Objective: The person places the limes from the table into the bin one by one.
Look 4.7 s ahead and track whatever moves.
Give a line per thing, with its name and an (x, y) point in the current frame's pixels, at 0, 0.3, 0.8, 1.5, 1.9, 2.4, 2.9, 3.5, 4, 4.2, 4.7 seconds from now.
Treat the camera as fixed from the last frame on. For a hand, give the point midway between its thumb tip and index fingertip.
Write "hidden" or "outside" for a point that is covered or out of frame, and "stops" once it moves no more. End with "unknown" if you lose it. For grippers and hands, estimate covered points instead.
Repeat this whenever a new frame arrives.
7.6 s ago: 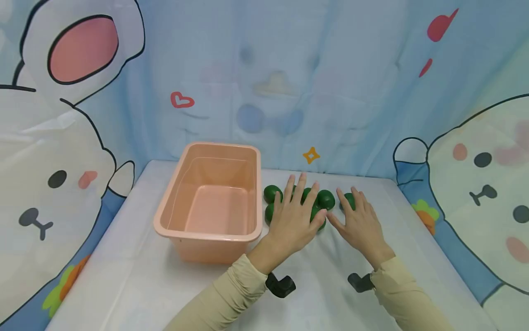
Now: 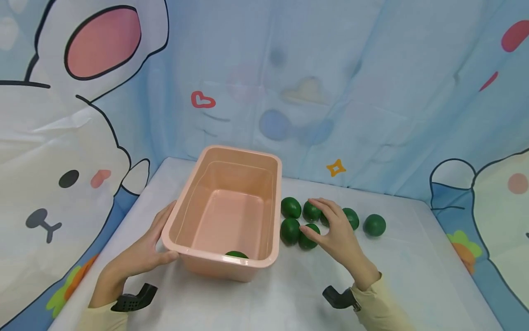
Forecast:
green lime: (308, 237) (308, 237) (308, 237) (310, 237) (310, 236) (311, 236) (319, 229) (321, 219) (319, 214) (316, 213) (303, 214)
right hand: (317, 214) (330, 225) (327, 231) (320, 233) (321, 233) (323, 233) (330, 227) (332, 217) (331, 212) (327, 211) (314, 213)

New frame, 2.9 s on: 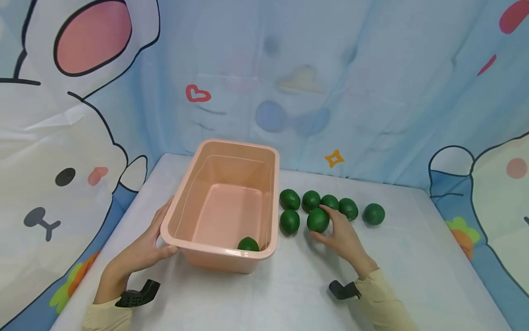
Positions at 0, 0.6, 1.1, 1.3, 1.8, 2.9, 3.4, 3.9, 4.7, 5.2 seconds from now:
green lime: (317, 221) (320, 210) (317, 206) (314, 204) (301, 206) (275, 211) (270, 213) (215, 187) stops
right hand: (329, 218) (330, 208) (329, 203) (325, 202) (311, 205) (287, 211) (281, 213) (307, 211) (309, 218) (304, 218)

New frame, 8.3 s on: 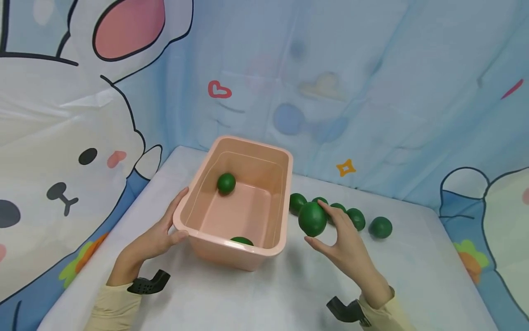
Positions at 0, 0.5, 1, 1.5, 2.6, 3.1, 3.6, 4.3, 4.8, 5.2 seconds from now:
green lime: (312, 219) (300, 219) (294, 220) (289, 221) (264, 202) stops
right hand: (325, 218) (313, 219) (308, 220) (304, 221) (322, 226) (369, 232) (403, 241) (401, 227) (393, 224) (390, 225)

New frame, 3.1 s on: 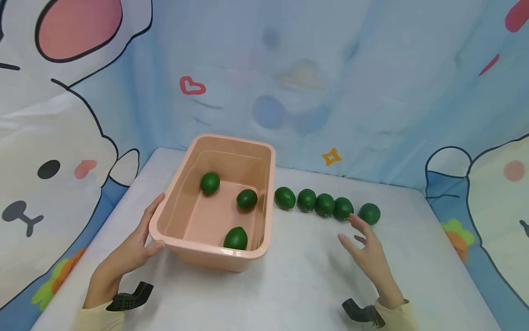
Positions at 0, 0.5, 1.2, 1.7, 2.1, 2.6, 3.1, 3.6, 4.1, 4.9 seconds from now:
green lime: (369, 214) (369, 214) (369, 214) (369, 214) (369, 215) (371, 217) (376, 215) (356, 206) (326, 210) (275, 219)
right hand: (356, 222) (391, 227) (389, 213) (381, 211) (378, 212) (381, 214) (386, 209) (365, 200) (336, 203) (291, 207)

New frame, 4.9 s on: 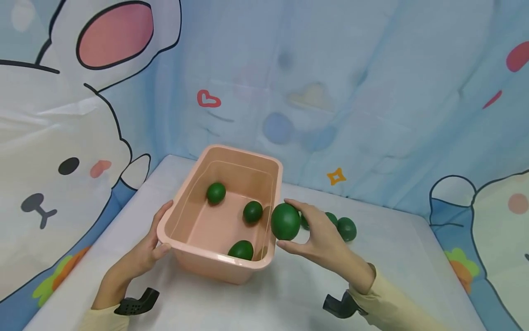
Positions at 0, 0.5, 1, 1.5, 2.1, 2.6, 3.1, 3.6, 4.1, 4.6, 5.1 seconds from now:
green lime: (285, 222) (276, 223) (269, 224) (213, 210) stops
right hand: (295, 219) (287, 221) (283, 222) (288, 224) (319, 226) (352, 225) (363, 231) (364, 230) (360, 228) (357, 228) (355, 228)

